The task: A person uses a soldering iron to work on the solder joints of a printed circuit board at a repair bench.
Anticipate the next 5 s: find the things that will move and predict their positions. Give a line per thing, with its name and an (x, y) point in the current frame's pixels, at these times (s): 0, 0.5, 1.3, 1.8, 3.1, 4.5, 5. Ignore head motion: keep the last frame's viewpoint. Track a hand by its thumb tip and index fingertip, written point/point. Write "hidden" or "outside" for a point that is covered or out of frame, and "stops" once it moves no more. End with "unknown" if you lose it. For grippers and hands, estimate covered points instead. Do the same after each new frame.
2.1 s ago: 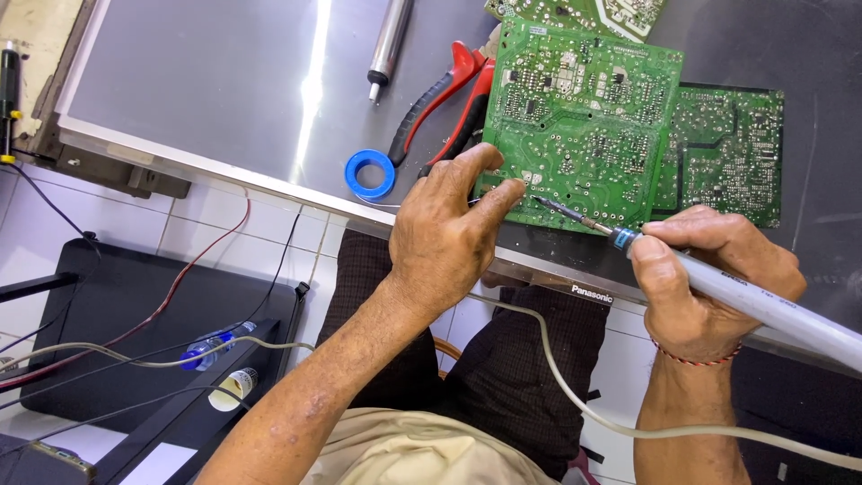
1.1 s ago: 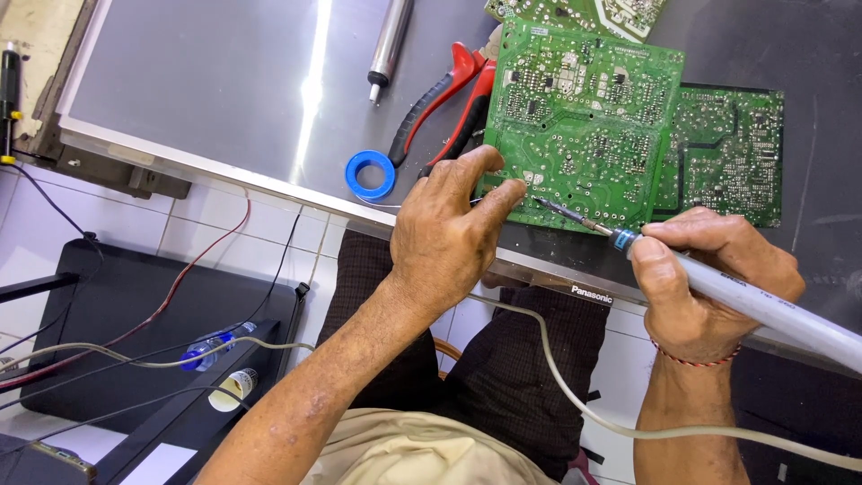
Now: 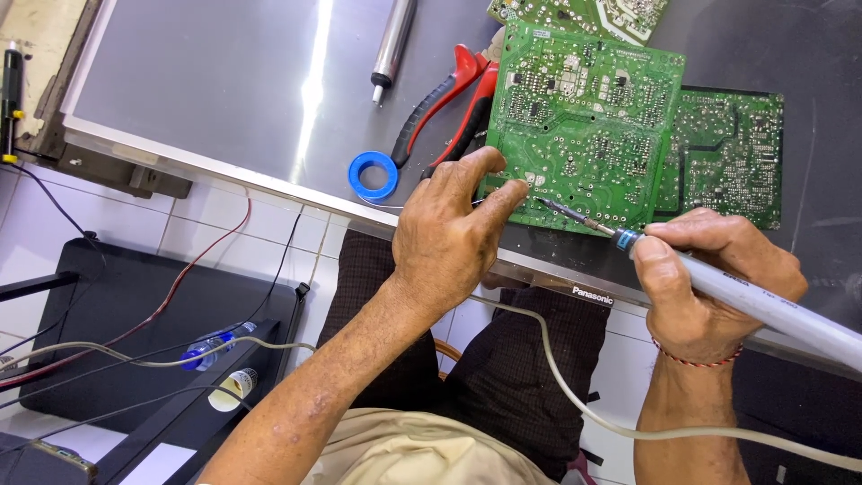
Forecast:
grey soldering iron: (711, 282) (714, 282) (732, 307) (713, 306) (703, 296) stops
left hand: (489, 192)/(519, 188) (490, 190)/(520, 185) (506, 207)/(507, 202) (504, 212)/(504, 212) stops
right hand: (653, 235)/(659, 232) (656, 236)/(663, 236) (693, 271)/(699, 266) (662, 264)/(672, 260) (655, 254)/(660, 250) stops

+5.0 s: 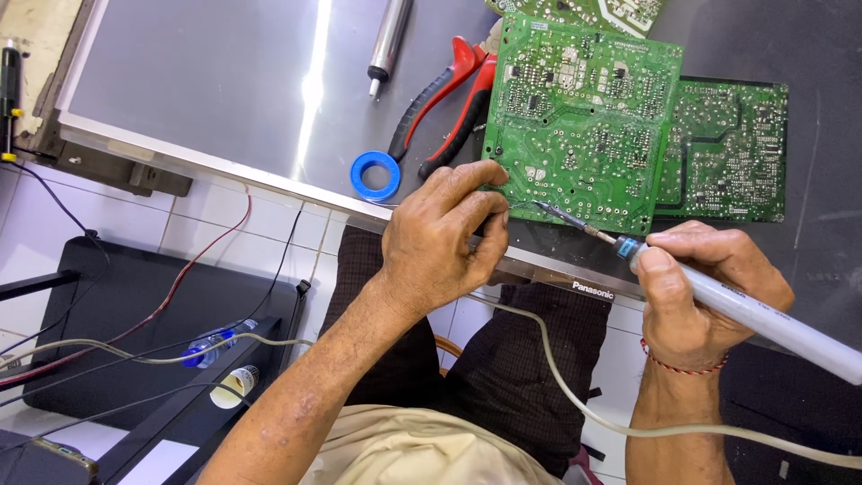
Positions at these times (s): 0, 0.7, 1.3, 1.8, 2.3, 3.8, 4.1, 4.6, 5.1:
grey soldering iron: (704, 288) (715, 288) (705, 291) (706, 289) (706, 289) (729, 275) (730, 277) (729, 280) (721, 300)
left hand: (500, 210)/(499, 208) (501, 205)/(500, 203) (505, 208)/(503, 206) (505, 206)/(504, 205) (503, 204)/(502, 202) (506, 185)/(505, 184) (497, 186)/(500, 185) (499, 186)/(499, 188) (513, 201)/(508, 201)
right hand: (658, 247)/(662, 246) (672, 253)/(683, 249) (655, 248)/(662, 245) (658, 247)/(663, 244) (657, 246)/(663, 245) (705, 251)/(708, 251) (705, 253)/(706, 252) (698, 255)/(703, 255) (686, 268)/(698, 264)

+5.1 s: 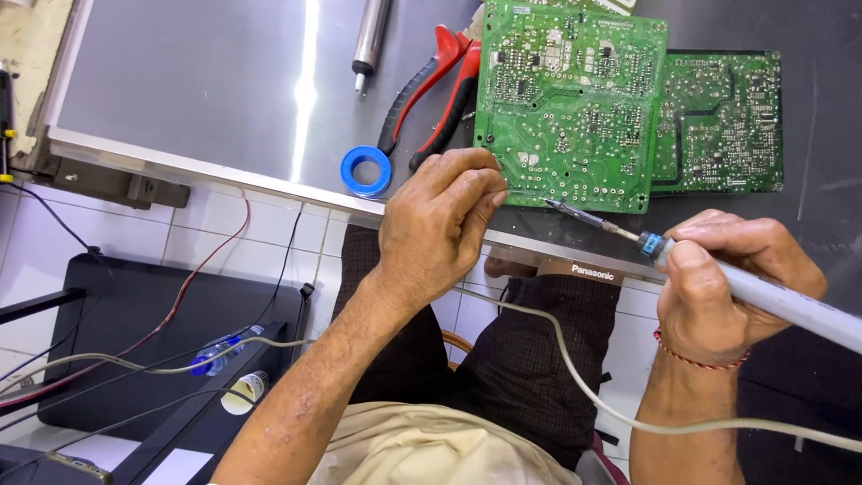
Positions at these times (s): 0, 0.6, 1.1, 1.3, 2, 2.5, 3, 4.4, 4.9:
grey soldering iron: (721, 275) (706, 285) (702, 291) (698, 291) (700, 298) (700, 296) stops
right hand: (683, 245)/(695, 240) (661, 248)/(669, 242) (661, 253)/(672, 248) (655, 250)/(665, 247) (658, 256)/(669, 250) (657, 256)/(666, 251) (652, 255)/(660, 249) stops

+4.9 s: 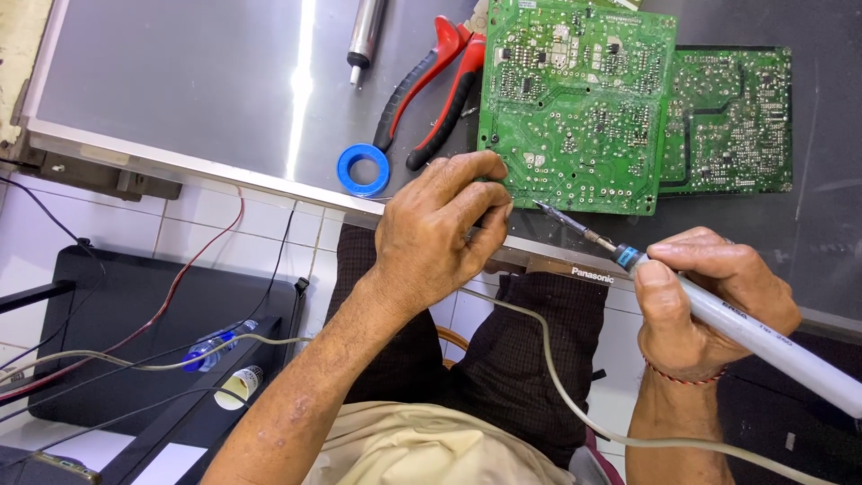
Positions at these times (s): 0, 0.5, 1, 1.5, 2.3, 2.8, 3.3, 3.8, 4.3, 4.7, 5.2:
grey soldering iron: (699, 302) (702, 304) (701, 304) (701, 303) (707, 311) (694, 301) (691, 301) (691, 298) (692, 299) (693, 300) (746, 289)
right hand: (655, 257)/(663, 251) (658, 256)/(669, 253) (657, 257)/(665, 251) (655, 256)/(666, 249) (666, 267)/(688, 263) (652, 259)/(662, 253) (648, 256)/(656, 250) (645, 253)/(657, 247) (644, 254)/(655, 247) (648, 256)/(659, 249) (741, 276)/(732, 272)

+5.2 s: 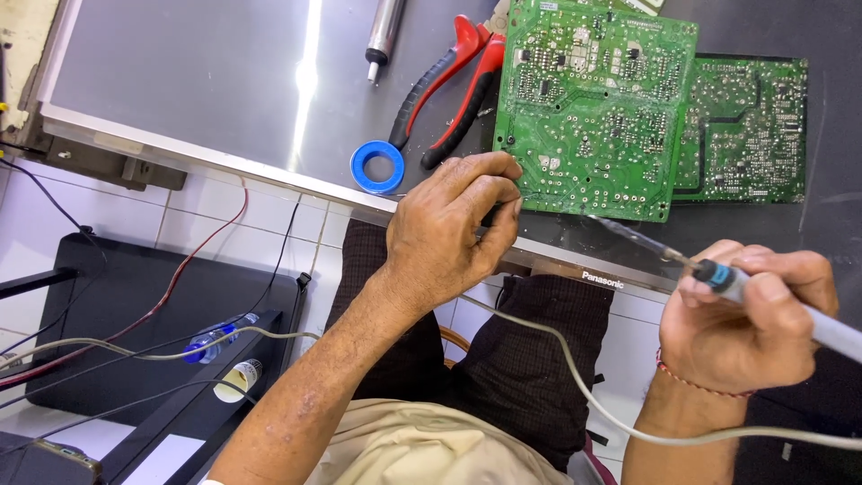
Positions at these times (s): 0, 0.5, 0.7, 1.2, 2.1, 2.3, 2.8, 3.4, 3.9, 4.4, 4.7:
grey soldering iron: (761, 299) (743, 291) (746, 288) (739, 288) (733, 295) (731, 301) (726, 309) stops
blue spool of solder wire: (377, 166) (385, 168) (389, 169) (387, 169) (400, 174) stops
left hand: (514, 198)/(511, 199) (518, 188)/(515, 186) (523, 186)/(518, 189) (522, 204)/(519, 205) (526, 206)/(521, 205) (538, 207)/(530, 209) stops
right hand: (756, 285)/(746, 281) (712, 264)/(710, 257) (711, 262)/(711, 256) (704, 259)/(705, 258) (697, 261)/(702, 259) (695, 270)/(705, 265) (686, 266)/(698, 265) (678, 262)/(689, 260) stops

